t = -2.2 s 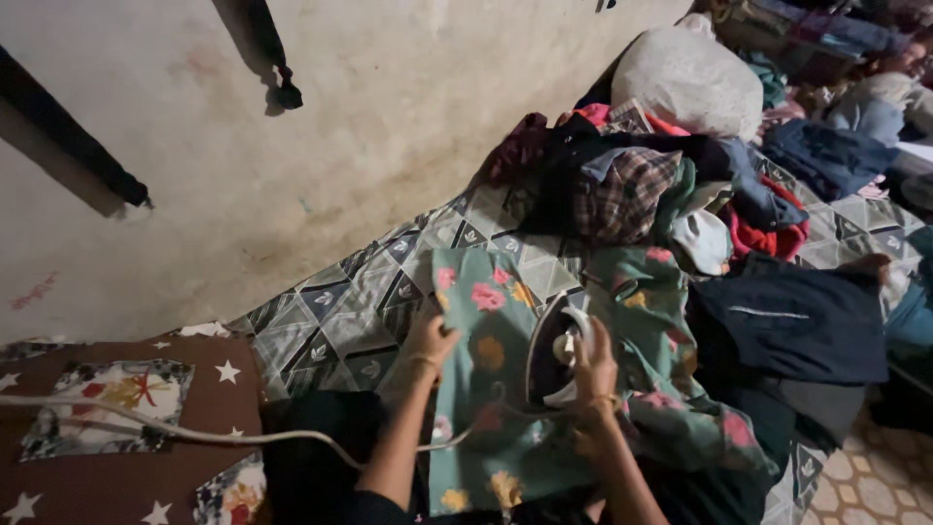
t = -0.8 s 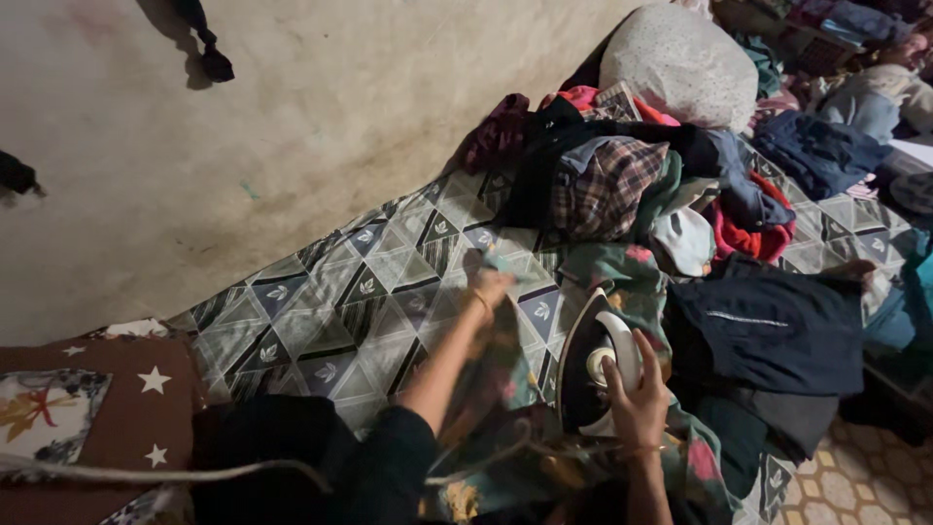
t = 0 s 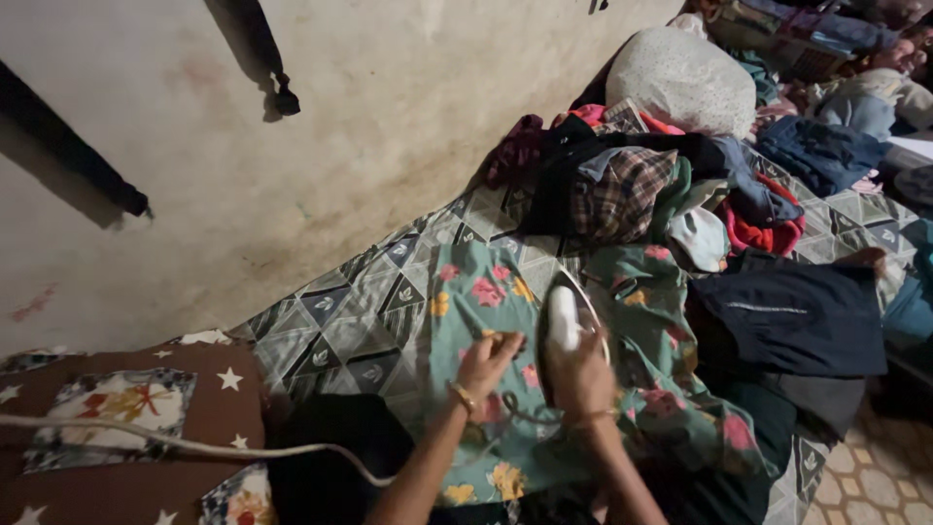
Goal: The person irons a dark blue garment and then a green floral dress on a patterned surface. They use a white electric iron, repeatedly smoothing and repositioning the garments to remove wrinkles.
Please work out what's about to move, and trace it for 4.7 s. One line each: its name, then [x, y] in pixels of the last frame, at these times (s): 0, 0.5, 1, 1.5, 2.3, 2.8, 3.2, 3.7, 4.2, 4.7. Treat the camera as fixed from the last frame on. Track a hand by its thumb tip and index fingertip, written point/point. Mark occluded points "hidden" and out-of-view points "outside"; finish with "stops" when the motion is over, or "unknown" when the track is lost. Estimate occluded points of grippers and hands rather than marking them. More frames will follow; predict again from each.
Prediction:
white and black electric iron: [569, 332] [367, 290] [331, 258] stops
green floral garment: [503, 401] [503, 401] [517, 371] [532, 385] [475, 334] [466, 330] [473, 326] [500, 390] [498, 369] [509, 397]
left hand: [517, 345]/[510, 346] [385, 308]/[380, 304] [352, 272]/[342, 264] [510, 342]/[512, 334] [314, 248]/[295, 251] [525, 422]/[529, 395] [470, 395]/[480, 376] [513, 334]/[508, 319] [481, 345]/[471, 341] [562, 306]/[562, 317]
right hand: [553, 338]/[588, 315] [513, 377]/[535, 336] [561, 378]/[571, 349] [646, 360]/[656, 348] [649, 269]/[655, 264] [623, 346]/[632, 331] [584, 374]/[587, 372] [604, 372]/[615, 360] [633, 338]/[613, 333] [568, 405]/[563, 401]

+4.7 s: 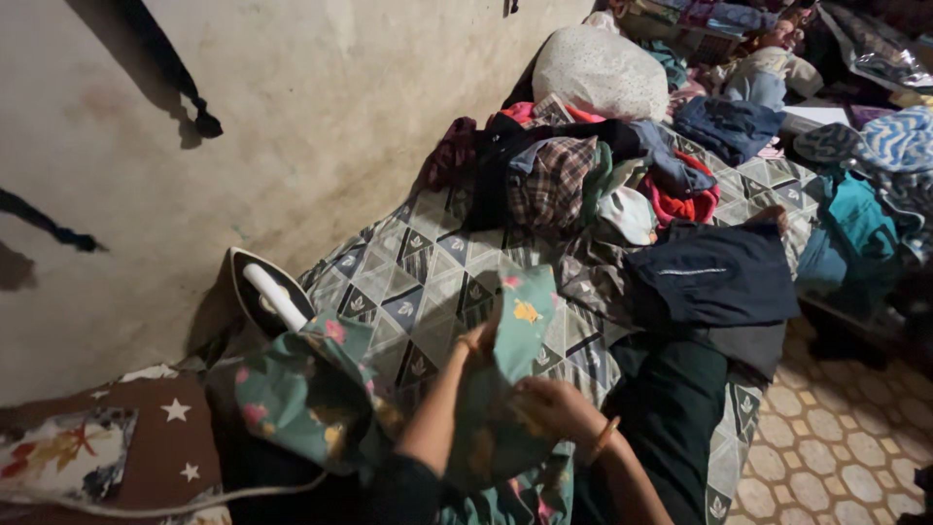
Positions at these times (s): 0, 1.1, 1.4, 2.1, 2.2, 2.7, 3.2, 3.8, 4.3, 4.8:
white and black electric iron: [271, 295] [271, 295] [271, 295] [271, 295] [271, 295] [271, 295] [271, 295] [271, 295] [269, 289] [377, 165]
green floral garment: [466, 401] [426, 343] [433, 343] [440, 332] [442, 318] [428, 333] [426, 337] [417, 334] [427, 343] [438, 343]
left hand: [514, 305]/[518, 317] [420, 251]/[413, 255] [387, 289]/[362, 286] [439, 271]/[412, 244] [443, 315]/[419, 291] [462, 402]/[454, 391] [451, 429]/[448, 414] [473, 432]/[460, 381] [302, 299]/[268, 300] [396, 221]/[371, 202]
right hand: [523, 400]/[518, 397] [528, 302]/[536, 298] [487, 274]/[501, 263] [479, 260]/[489, 236] [488, 315]/[492, 287] [540, 371]/[550, 374] [530, 381]/[543, 382] [483, 380]/[488, 349] [475, 390]/[486, 355] [476, 389]/[486, 355]

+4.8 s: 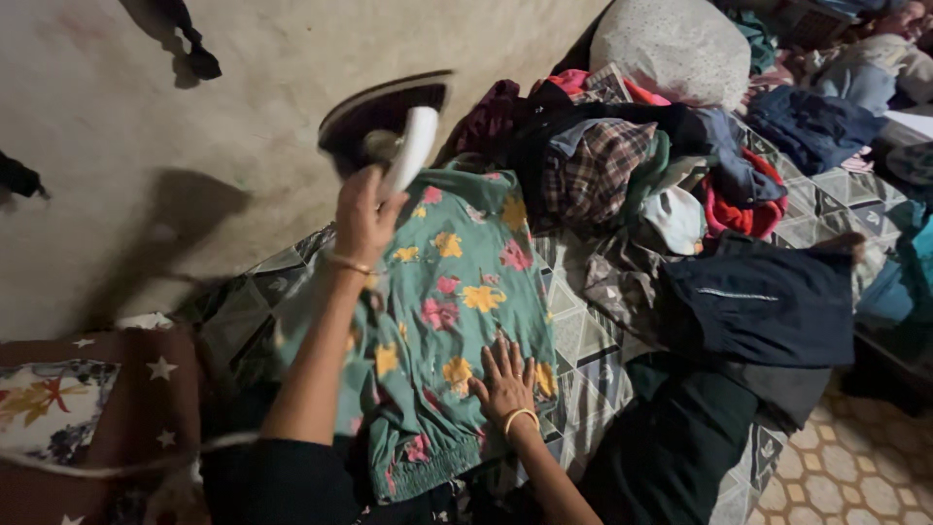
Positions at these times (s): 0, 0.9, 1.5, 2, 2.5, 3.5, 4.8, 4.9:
white and black electric iron: [386, 134] [520, 317] [490, 230] [301, 252] [531, 285] [507, 272] [510, 305] [504, 285]
green floral garment: [437, 328] [438, 312] [429, 337] [454, 358] [410, 324] [418, 306] [399, 300] [399, 300]
left hand: [405, 197]/[378, 173] [510, 354]/[509, 335] [424, 351]/[428, 347] [345, 302]/[325, 288] [496, 457]/[501, 419] [385, 313]/[372, 291] [374, 296]/[359, 306] [372, 296]/[358, 307]
right hand: [472, 382]/[487, 347] [520, 344]/[518, 331] [491, 264]/[499, 244] [447, 298]/[428, 234] [547, 286]/[542, 286] [520, 265]/[530, 236] [524, 299]/[535, 271] [515, 277]/[527, 249]

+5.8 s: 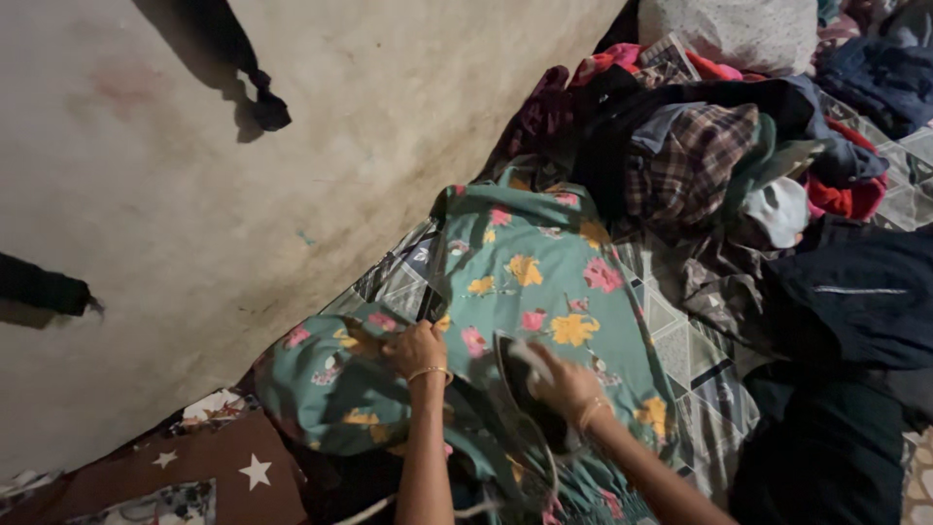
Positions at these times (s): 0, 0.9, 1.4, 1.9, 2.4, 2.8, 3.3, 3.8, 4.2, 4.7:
white and black electric iron: [534, 388] [519, 388] [499, 388] [493, 386] [496, 385] [490, 375] stops
left hand: [434, 327]/[427, 333] [427, 342]/[414, 346] [411, 344]/[408, 345] [437, 321]/[427, 323] [432, 320]/[424, 322] [428, 342]/[406, 332] [433, 334]/[420, 336] [438, 326]/[431, 329] [439, 330]/[446, 317] [438, 334]/[447, 312]
right hand: [534, 380]/[532, 342] [512, 383]/[504, 346] [497, 384]/[475, 357] [493, 388]/[475, 352] [495, 392]/[479, 354] [486, 376]/[474, 340] [492, 376]/[482, 339] [495, 376]/[481, 339] [492, 373]/[485, 337] [487, 371]/[477, 337]

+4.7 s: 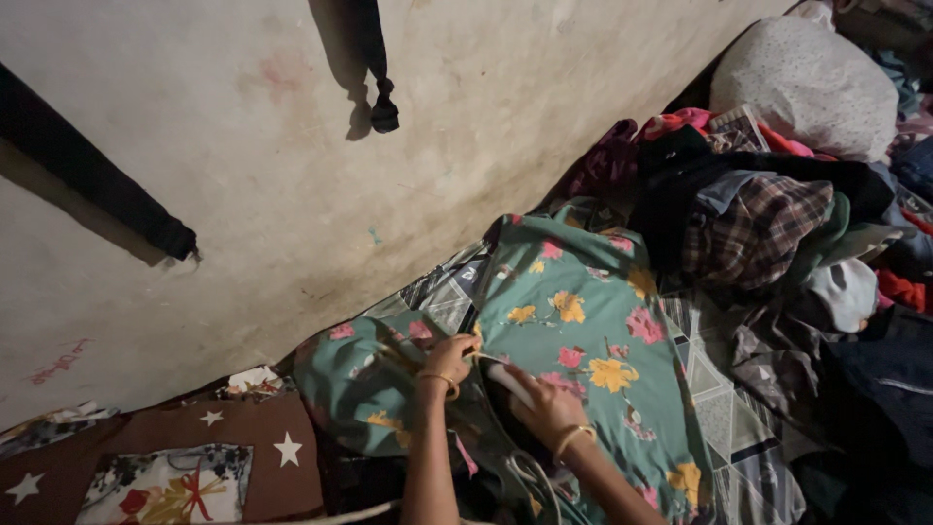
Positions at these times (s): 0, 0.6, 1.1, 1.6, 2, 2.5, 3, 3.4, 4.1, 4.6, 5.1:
white and black electric iron: [516, 400] [551, 422] [551, 375] [556, 349] [620, 407] [662, 392] [693, 456] [819, 375] [778, 406] stops
green floral garment: [539, 362] [533, 373] [533, 373] [533, 373] [533, 373] [533, 373] [533, 373] [539, 371] [536, 374] [556, 395] [557, 419]
left hand: [466, 356]/[478, 336] [457, 350]/[451, 332] [469, 352]/[459, 329] [482, 378]/[478, 334] [493, 381]/[477, 332] [492, 377]/[475, 329] [486, 369]/[470, 324] [493, 388]/[473, 338] [481, 333]/[459, 316] [444, 413]/[426, 380] [475, 377]/[465, 357]
right hand: [514, 401]/[510, 364] [543, 417]/[548, 377] [551, 359]/[555, 328] [563, 340]/[570, 312] [633, 400]/[644, 366] [672, 376]/[684, 346] [698, 435]/[719, 405] [806, 377]/[870, 390] [644, 336]/[664, 330] [683, 413]/[669, 413] [666, 457]/[685, 466]

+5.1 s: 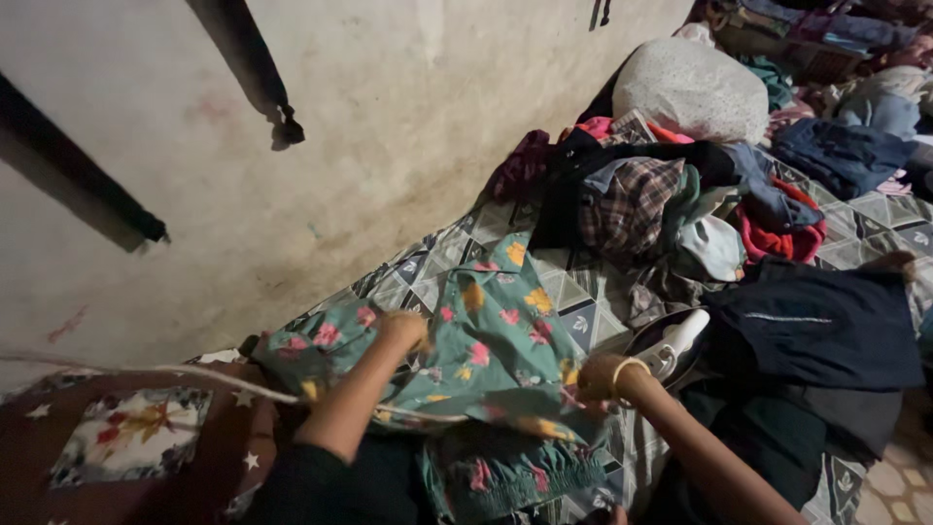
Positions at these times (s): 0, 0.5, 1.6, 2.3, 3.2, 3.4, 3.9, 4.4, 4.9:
white and black electric iron: [668, 347] [668, 347] [666, 345] [761, 330] [712, 328] [654, 319] [583, 389] [525, 365] [559, 380]
green floral garment: [466, 365] [495, 356] [474, 354] [467, 360] [477, 367] [476, 364] [483, 399] [461, 371] [473, 364]
left hand: [418, 353]/[411, 338] [505, 280]/[502, 275] [481, 327]/[464, 316] [503, 438]/[489, 432] [585, 480]/[596, 447] [574, 465]/[577, 442] outside [397, 387]/[383, 354] [442, 355]/[424, 317]
right hand: [575, 398]/[596, 407] [538, 307]/[552, 288] [672, 330]/[705, 333] [815, 317]/[790, 314] [754, 306]/[736, 309] [680, 297]/[669, 308] [584, 373]/[589, 373] [526, 348]/[547, 318] [563, 378]/[563, 346]

